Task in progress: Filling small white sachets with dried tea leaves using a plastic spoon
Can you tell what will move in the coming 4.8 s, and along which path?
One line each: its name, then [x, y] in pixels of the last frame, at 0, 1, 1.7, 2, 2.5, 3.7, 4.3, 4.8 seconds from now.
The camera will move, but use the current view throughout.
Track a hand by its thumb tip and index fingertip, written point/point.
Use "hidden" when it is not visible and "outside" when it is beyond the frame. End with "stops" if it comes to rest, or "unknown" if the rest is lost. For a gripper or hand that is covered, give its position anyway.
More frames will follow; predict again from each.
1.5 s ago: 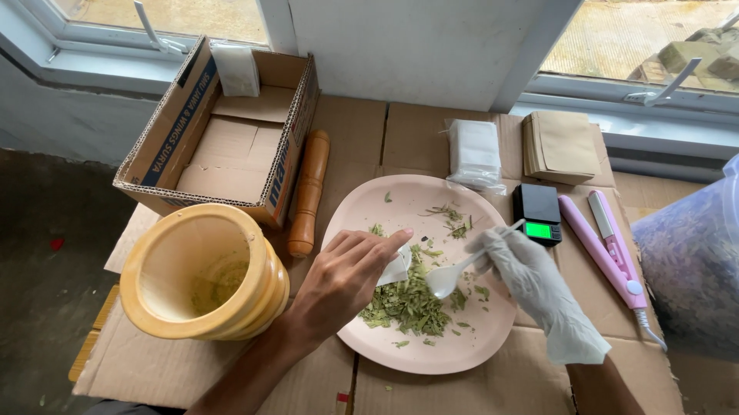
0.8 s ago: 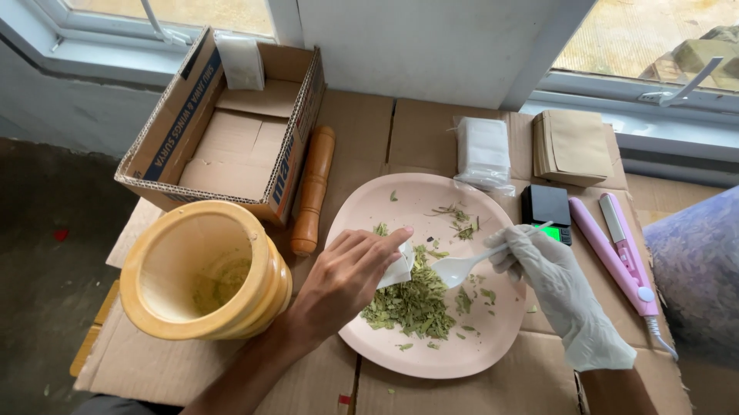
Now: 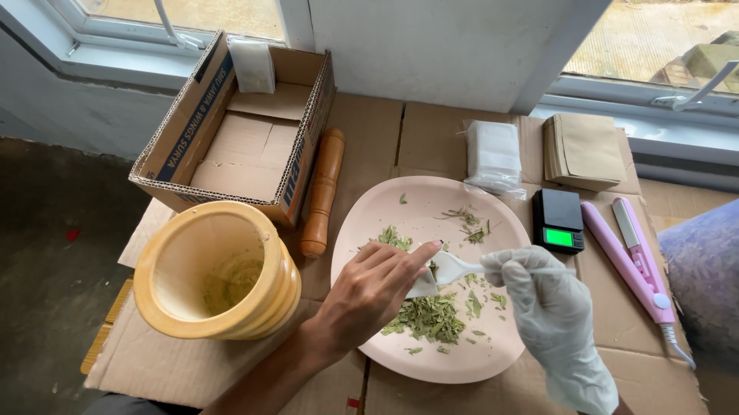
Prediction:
white plastic spoon: [476, 269] [503, 262] [563, 312] stops
small white tea sachet: [423, 282] [422, 267] [426, 266] [431, 272] [431, 255] stops
left hand: [422, 271]/[434, 243] [413, 263]/[425, 237] [421, 267]/[425, 240] [426, 266]/[432, 247] [418, 259]/[423, 244] [436, 279]/[438, 262] [422, 254]/[406, 205] [430, 266]/[419, 226]
right hand: [507, 269]/[494, 258] [530, 246]/[515, 252] [586, 278]/[619, 277] [444, 282]/[445, 267] [454, 264]/[448, 255] [452, 267]/[448, 259] [452, 271]/[453, 262] [444, 280]/[446, 263]

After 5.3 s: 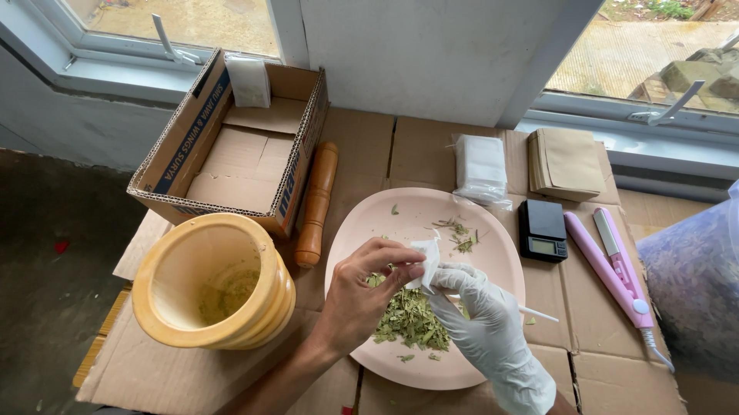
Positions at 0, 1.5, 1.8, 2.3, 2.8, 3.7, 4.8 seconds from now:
white plastic spoon: [529, 311] [487, 294] [494, 277] [488, 265] [503, 248] [476, 266] [461, 280]
small white tea sachet: [425, 263] [425, 271] [421, 268] [421, 270] [413, 270] [417, 282] [419, 297]
left hand: [421, 272]/[426, 256] [415, 274]/[418, 258] [412, 271]/[416, 256] [413, 273]/[416, 261] [408, 272]/[411, 258] [415, 282]/[418, 275] [418, 292]/[427, 288]
right hand: [430, 291]/[426, 275] [519, 312]/[525, 295] [537, 284]/[528, 281] [478, 259]/[480, 265] [552, 251]/[536, 241] [510, 256]/[494, 254] [477, 266]/[469, 261]

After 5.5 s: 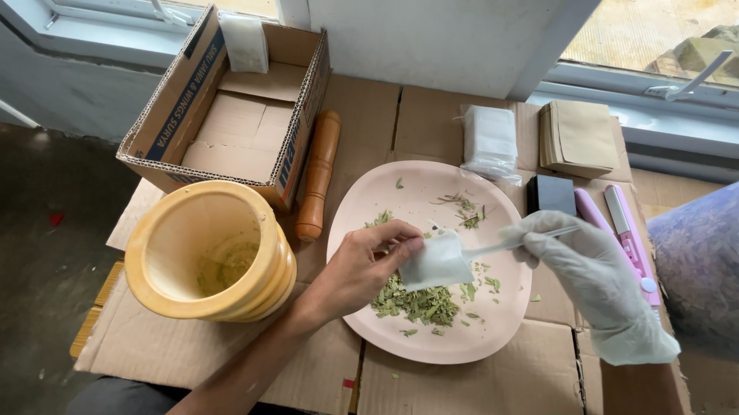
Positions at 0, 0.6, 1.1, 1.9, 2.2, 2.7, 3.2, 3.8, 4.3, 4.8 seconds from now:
left hand: [419, 244]/[426, 249] [421, 253]/[432, 248] [420, 247]/[432, 245] [427, 267]/[431, 235] [428, 274]/[433, 240] [427, 273]/[433, 240] [428, 273]/[434, 240] [427, 273]/[431, 238] [429, 277]/[434, 248] [426, 269]/[431, 249]
right hand: [530, 239]/[514, 232] [533, 243]/[515, 236] [530, 236]/[514, 232] [541, 233]/[522, 234] [536, 229]/[513, 229] [541, 240]/[519, 236] [538, 242]/[518, 235] [542, 237]/[523, 238] [526, 250]/[510, 244] [546, 249]/[546, 244]

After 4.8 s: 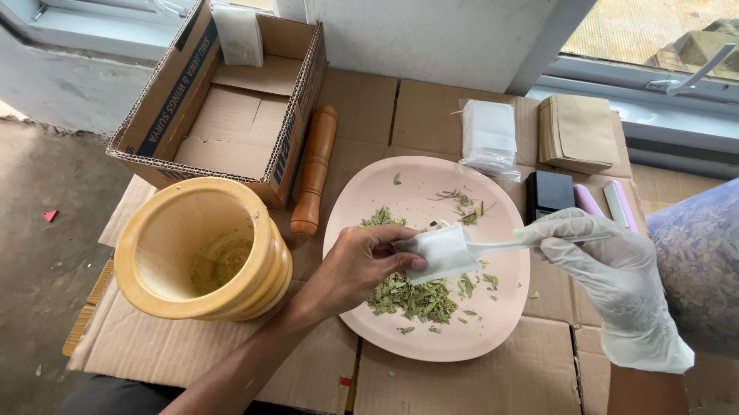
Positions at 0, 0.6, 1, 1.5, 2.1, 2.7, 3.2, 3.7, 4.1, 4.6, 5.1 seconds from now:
white plastic spoon: [494, 247] [502, 247] [502, 252] [502, 253] [501, 245] [510, 246] [500, 256] [523, 228] [480, 266] [466, 299] [466, 299]
small white tea sachet: [439, 255] [439, 258] [438, 260] [440, 266] [442, 259] [439, 260] [441, 267] [425, 240] [419, 231] [423, 242] [437, 242]
left hand: [424, 266]/[429, 246] [427, 267]/[427, 255] [425, 266]/[431, 246] [424, 266]/[433, 245] [431, 272]/[436, 245] [426, 269]/[434, 238] [424, 267]/[435, 245] [413, 245]/[414, 241] [416, 263]/[413, 219] [433, 273]/[429, 236] [440, 270]/[435, 260]
right hand: [546, 247]/[546, 242] [551, 236]/[531, 236] [557, 241]/[533, 235] [556, 239]/[533, 240] [545, 236]/[527, 231] [563, 228]/[538, 232] [545, 247]/[530, 246] [582, 207]/[565, 203] [494, 238]/[508, 259] [453, 282]/[449, 260] [454, 258]/[449, 245]

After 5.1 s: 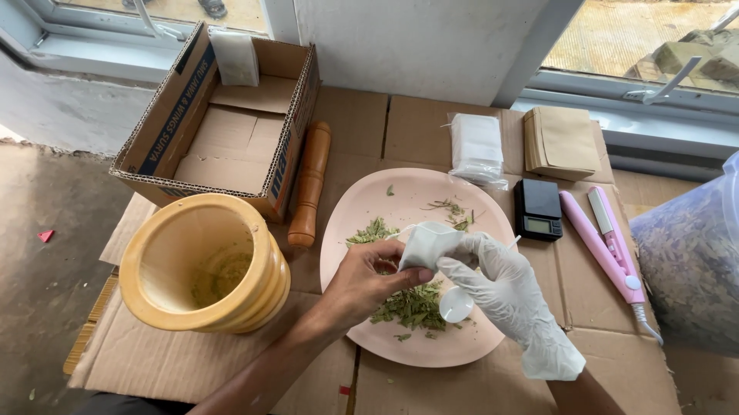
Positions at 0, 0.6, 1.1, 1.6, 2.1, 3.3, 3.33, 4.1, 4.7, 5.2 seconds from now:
small white tea sachet: [430, 249] [435, 249] [430, 254] [419, 255] [423, 266] [423, 275] [424, 275] [421, 274] [429, 259] [433, 265]
left hand: [433, 276]/[428, 267] [428, 272]/[427, 268] [427, 285]/[426, 274] [432, 282]/[432, 266] [431, 283]/[431, 276] [425, 264]/[421, 271] [426, 264]/[422, 271] [422, 262]/[423, 261] [418, 262]/[419, 258] [426, 275]/[419, 266]
right hand: [446, 264]/[441, 252] [443, 264]/[435, 248] [449, 259]/[444, 248] [443, 267]/[439, 246] [437, 273]/[435, 265] [564, 238]/[555, 219] [565, 238]/[555, 219] [491, 237]/[490, 217] [433, 257]/[438, 244] [438, 266]/[440, 254]

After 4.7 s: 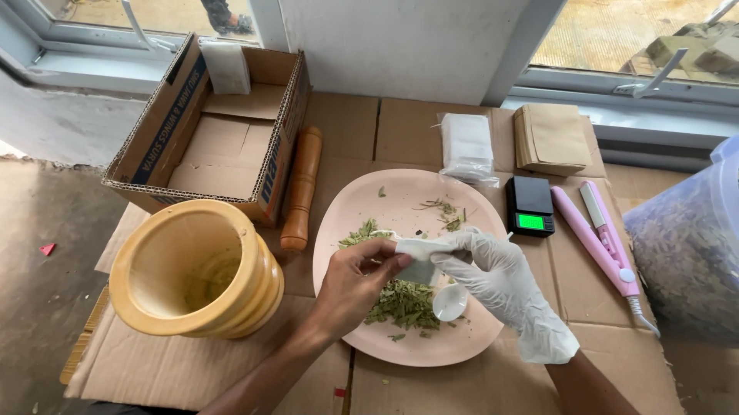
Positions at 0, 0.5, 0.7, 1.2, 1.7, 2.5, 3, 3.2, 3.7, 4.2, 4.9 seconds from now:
small white tea sachet: [420, 258] [425, 264] [419, 274] [423, 262] [417, 258] [415, 252] [411, 258] [417, 255] [419, 259] [422, 254] [424, 267]
left hand: [409, 261]/[411, 257] [418, 274]/[411, 265] [413, 260]/[413, 258] [413, 271]/[415, 267] [417, 270]/[417, 262] [412, 262]/[410, 269] [410, 256]/[409, 263] [410, 256]/[407, 269] [417, 269]/[415, 269] [408, 263]/[407, 262] [416, 272]/[411, 253]
right hand: [425, 256]/[429, 242] [431, 264]/[432, 253] [424, 271]/[426, 262] [429, 267]/[433, 258] [427, 267]/[429, 262] [440, 265]/[438, 256] [430, 270]/[431, 258] [438, 267]/[439, 264] [431, 272]/[424, 260] [437, 265]/[435, 259] [443, 262]/[439, 237]

